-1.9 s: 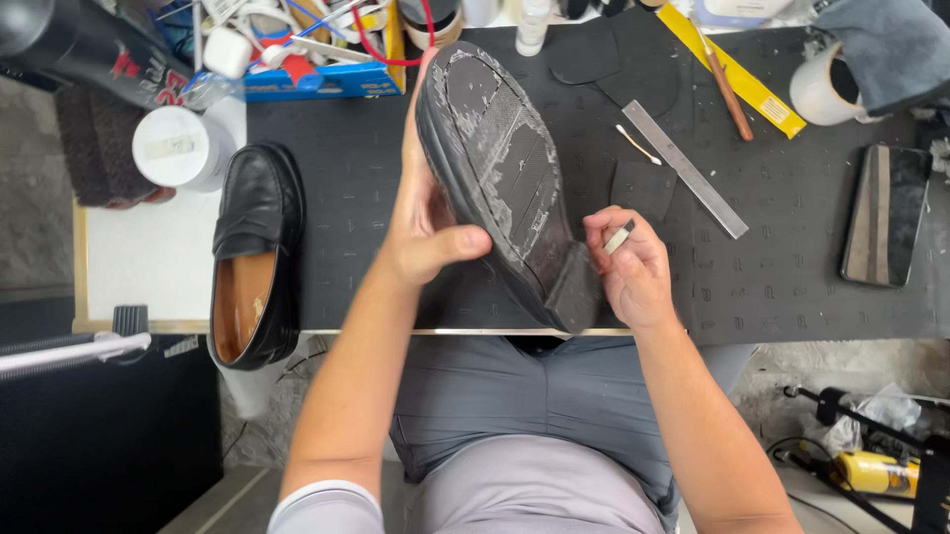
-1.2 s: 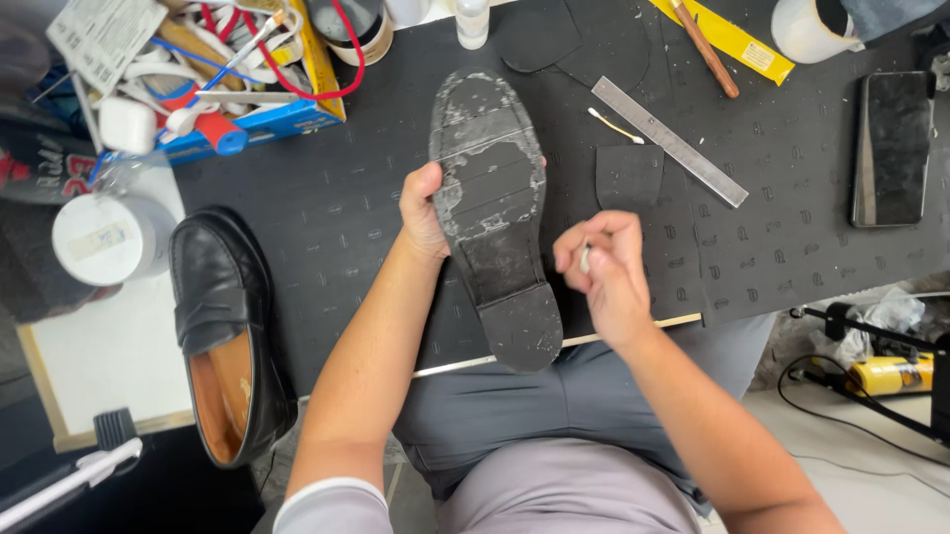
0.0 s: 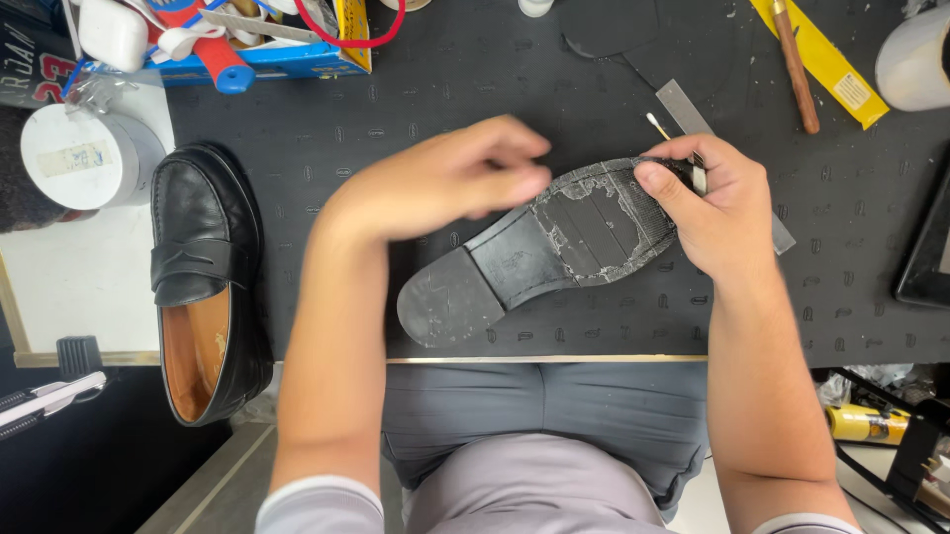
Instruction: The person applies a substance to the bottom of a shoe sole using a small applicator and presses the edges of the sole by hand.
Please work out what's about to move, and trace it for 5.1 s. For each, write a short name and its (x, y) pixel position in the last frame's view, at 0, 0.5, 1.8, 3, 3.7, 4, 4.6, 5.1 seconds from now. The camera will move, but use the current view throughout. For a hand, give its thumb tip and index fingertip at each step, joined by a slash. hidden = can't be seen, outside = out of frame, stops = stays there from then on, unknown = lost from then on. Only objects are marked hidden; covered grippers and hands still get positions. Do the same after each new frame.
black loafer with worn sole: (546, 245) (539, 249) (507, 213) stops
small white-handled blade tool: (698, 177) (694, 298) (606, 229) hidden (576, 242) (566, 244) (563, 242) (579, 232)
left hand: (527, 190)/(536, 156) (388, 212)/(420, 191) (460, 77)/(514, 84) (455, 79)/(511, 83) (458, 82)/(503, 91) (457, 82)/(505, 93) (464, 83)/(506, 93) (463, 85)/(498, 89)
right hand: (641, 170)/(648, 159) (670, 265)/(672, 263) (569, 242)/(569, 230) (571, 248)/(568, 241) (560, 256)/(553, 249) (558, 249)/(552, 241) (554, 249)/(542, 237) (574, 245)/(540, 244)

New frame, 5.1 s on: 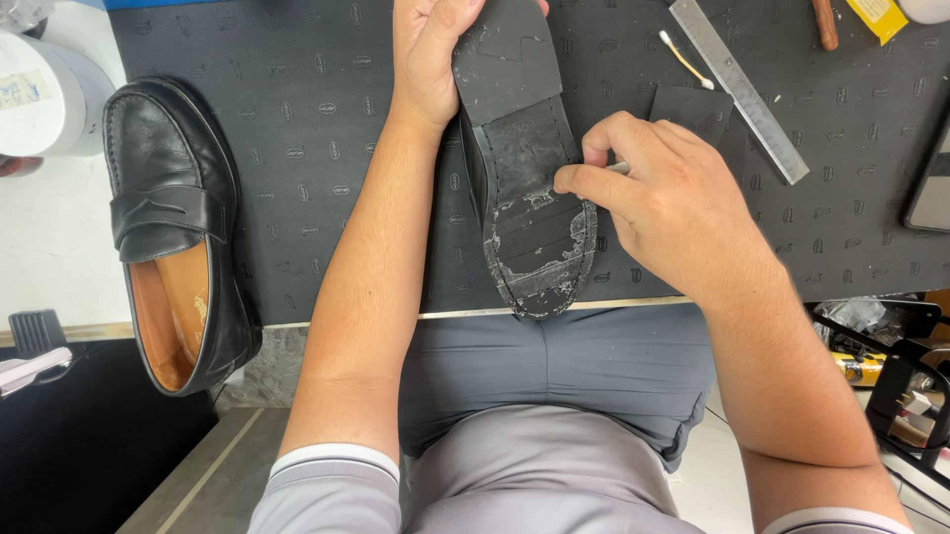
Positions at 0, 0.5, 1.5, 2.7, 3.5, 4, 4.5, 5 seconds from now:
small white-handled blade tool: (609, 169) (605, 176) (588, 185) (607, 187) (628, 190) (624, 190) (640, 182) (617, 195)
left hand: outside/(510, 1) outside (463, 5)/(488, 17) (477, 5)/(506, 11) (476, 7)/(488, 11) (480, 8)/(495, 18) (476, 2)/(482, 21) outside/(484, 21)
right hand: (601, 185)/(565, 185) (599, 188)/(566, 182) (585, 189)/(591, 181) (600, 200)/(593, 177) (606, 179)/(600, 181) (590, 181)/(587, 188) (603, 174)/(604, 178) (574, 186)/(585, 185)

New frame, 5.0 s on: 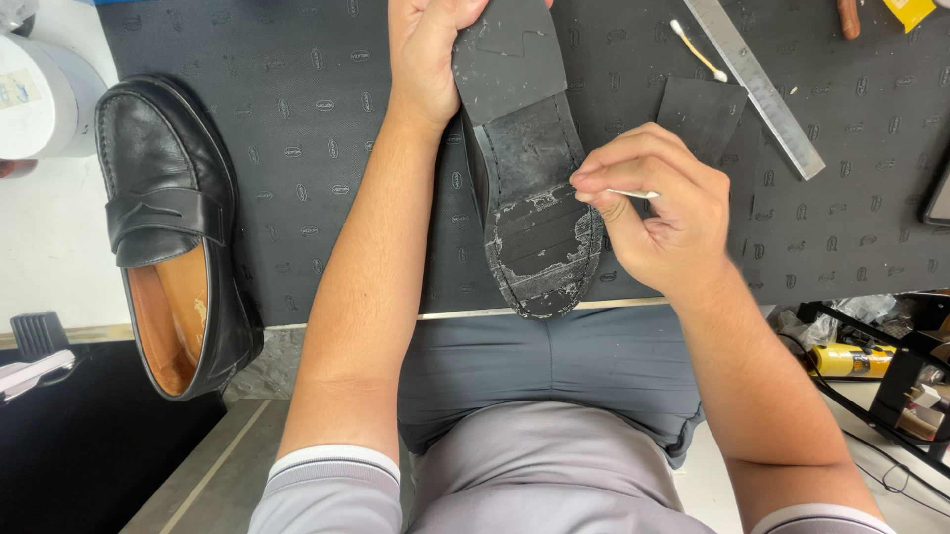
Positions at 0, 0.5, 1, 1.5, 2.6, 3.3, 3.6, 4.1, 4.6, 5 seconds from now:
black loafer with worn sole: (527, 145) (524, 144) (525, 148) (523, 146) (527, 146) (529, 143) (529, 143) (532, 143) (540, 149) (564, 153)
small white-handled blade tool: (620, 193) (613, 189) (625, 177) (612, 216) (606, 188) (598, 202) (604, 195) (620, 192) (605, 206) (626, 198)
left hand: outside/(484, 13) outside/(493, 7) outside outside/(472, 25) outside/(481, 26) (469, 0)/(473, 25) outside/(477, 26) (470, 1)/(474, 22) (509, 105)/(416, 30) (547, 262)/(510, 177)
right hand: (577, 183)/(587, 183) (570, 176)/(580, 182) (583, 175)/(589, 177) (565, 189)/(578, 198) (563, 183)/(572, 188) (557, 184)/(568, 191) (561, 180)/(574, 191) (578, 184)/(583, 187) (607, 225)/(605, 208) (630, 206)/(626, 191)

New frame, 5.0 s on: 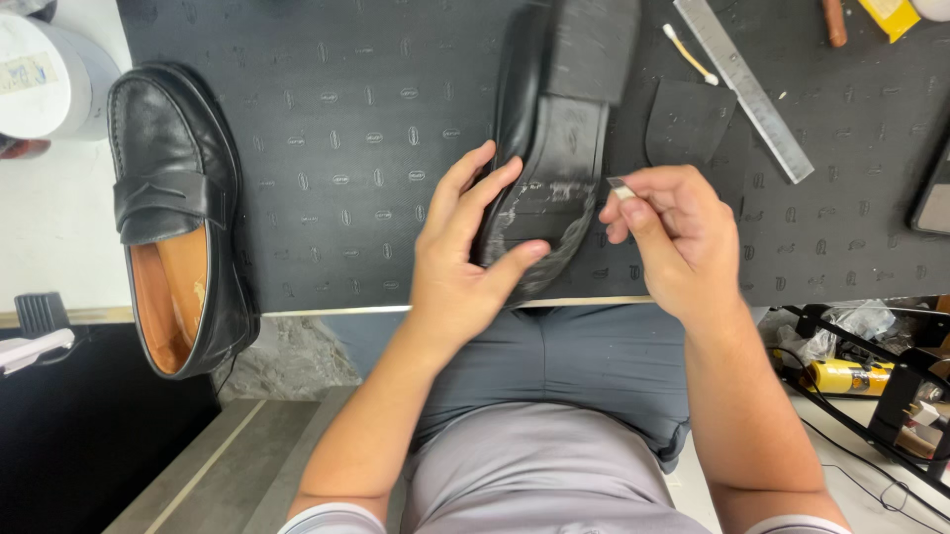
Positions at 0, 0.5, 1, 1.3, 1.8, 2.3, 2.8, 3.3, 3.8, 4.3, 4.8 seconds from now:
black loafer with worn sole: (564, 145) (571, 162) (565, 162) (562, 161) (564, 161) (567, 160) (566, 159) (561, 173) (550, 171) stops
small white-handled blade tool: (623, 193) (591, 212) (564, 211) (591, 213) (559, 208) (559, 201) (573, 194) (550, 209) (540, 206) (542, 200) (543, 212)
left hand: (545, 252)/(511, 167) (493, 206)/(501, 142) (493, 207)/(501, 142) (493, 204)/(504, 142) (495, 204)/(504, 142) (496, 205)/(505, 140) (497, 204)/(504, 140) (496, 204)/(499, 170) (479, 194)/(488, 164) stops
right hand: (628, 201)/(624, 186) (572, 223)/(579, 206) (559, 218)/(558, 207) (564, 218)/(544, 199) (570, 213)/(549, 194) (568, 200)/(552, 185) (568, 194)/(563, 178) (555, 218)/(555, 203) (547, 215)/(532, 195) (550, 195)/(537, 185) (554, 217)/(532, 197)

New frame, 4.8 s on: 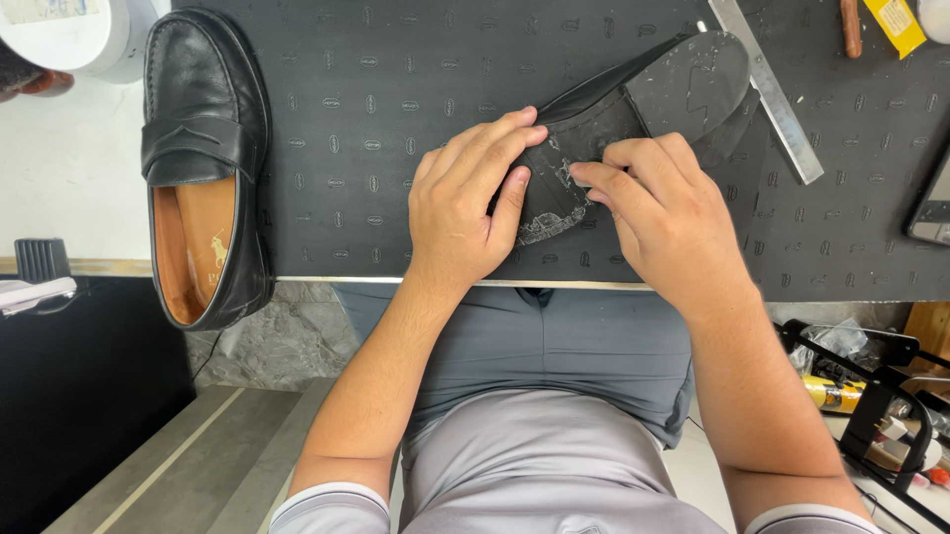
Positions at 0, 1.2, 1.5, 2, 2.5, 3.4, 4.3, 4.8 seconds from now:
left hand: (525, 165)/(539, 132) (535, 168)/(544, 142) (536, 171)/(545, 145) (534, 171)/(544, 142) (535, 170)/(544, 141) (542, 157)/(554, 133) (542, 145)/(556, 127) (539, 137)/(554, 119)
right hand: (593, 194)/(578, 170) (591, 199)/(588, 171) (597, 204)/(593, 178) (594, 200)/(588, 177) (592, 183)/(590, 166) (601, 196)/(602, 176) (598, 203)/(588, 170) (595, 182)/(590, 157)

